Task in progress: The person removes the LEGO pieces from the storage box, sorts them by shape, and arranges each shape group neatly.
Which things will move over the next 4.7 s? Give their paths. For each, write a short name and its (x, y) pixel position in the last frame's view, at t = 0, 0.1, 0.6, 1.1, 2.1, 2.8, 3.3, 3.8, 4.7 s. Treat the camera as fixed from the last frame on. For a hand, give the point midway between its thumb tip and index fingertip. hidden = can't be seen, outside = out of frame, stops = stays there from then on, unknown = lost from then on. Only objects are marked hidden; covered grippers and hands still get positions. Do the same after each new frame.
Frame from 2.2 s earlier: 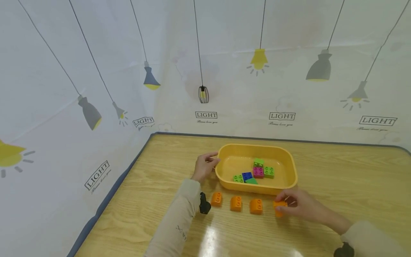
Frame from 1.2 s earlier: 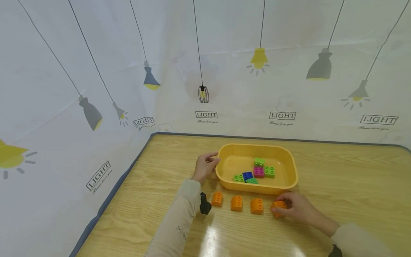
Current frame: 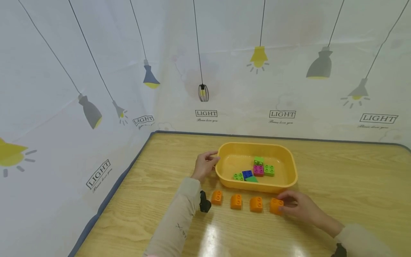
right hand: (273, 199) (274, 200) (276, 197) (273, 199) (274, 201) (278, 188) (265, 177) (253, 172) (251, 177)

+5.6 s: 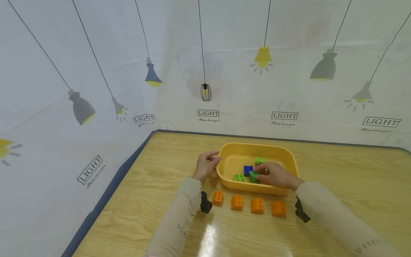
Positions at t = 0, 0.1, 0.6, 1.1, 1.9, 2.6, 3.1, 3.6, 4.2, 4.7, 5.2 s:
dark green curved brick: (254, 177) (254, 177) (255, 177) (260, 173) (283, 178) (300, 200) (301, 208) (301, 210) stops
right hand: (253, 173) (252, 173) (253, 174) (257, 170) (279, 172) (298, 190) (299, 199) (297, 201) (297, 200) (295, 205) (298, 201)

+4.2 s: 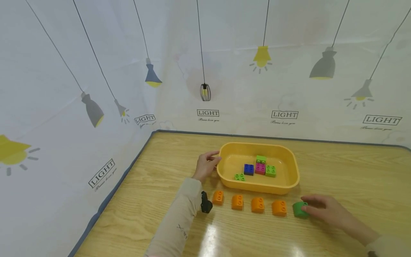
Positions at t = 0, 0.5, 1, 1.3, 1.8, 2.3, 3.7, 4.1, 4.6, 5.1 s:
lime green brick: (240, 177) (240, 177) (240, 177) (240, 177) (240, 177) (240, 177) (238, 177) (239, 176) (243, 173) (248, 173)
right hand: (297, 199) (296, 204) (299, 200) (298, 186) (268, 170) (246, 164) (236, 174) (237, 175) (240, 172) (246, 171)

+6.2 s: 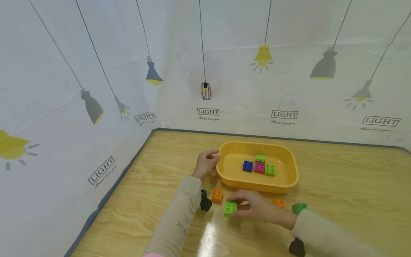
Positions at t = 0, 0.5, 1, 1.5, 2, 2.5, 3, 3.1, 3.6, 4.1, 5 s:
lime green brick: (231, 208) (220, 220) (217, 221) (216, 220) (214, 217) stops
right hand: (229, 203) (219, 215) (215, 216) (216, 215) (215, 211) (216, 210) (217, 207) (220, 206) (241, 183) (265, 164) (262, 164)

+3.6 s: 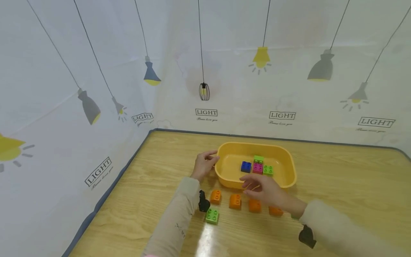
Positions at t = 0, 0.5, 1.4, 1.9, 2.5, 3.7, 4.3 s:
lime green brick: (268, 171) (268, 171) (268, 168) (265, 170) (263, 171) (259, 175) (251, 185)
right hand: (240, 184) (263, 164) (260, 164) (260, 167) (259, 169) (256, 173) (249, 182)

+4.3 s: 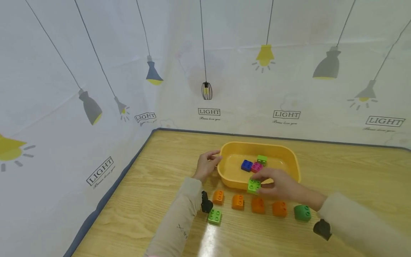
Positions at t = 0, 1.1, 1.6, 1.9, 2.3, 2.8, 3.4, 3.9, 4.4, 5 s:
lime green brick: (254, 186) (240, 224) (237, 225) (237, 225) (237, 225) (236, 221) stops
right hand: (252, 183) (237, 218) (234, 220) (235, 219) (238, 220) (237, 216) (237, 215) (238, 215) (245, 207) (253, 172)

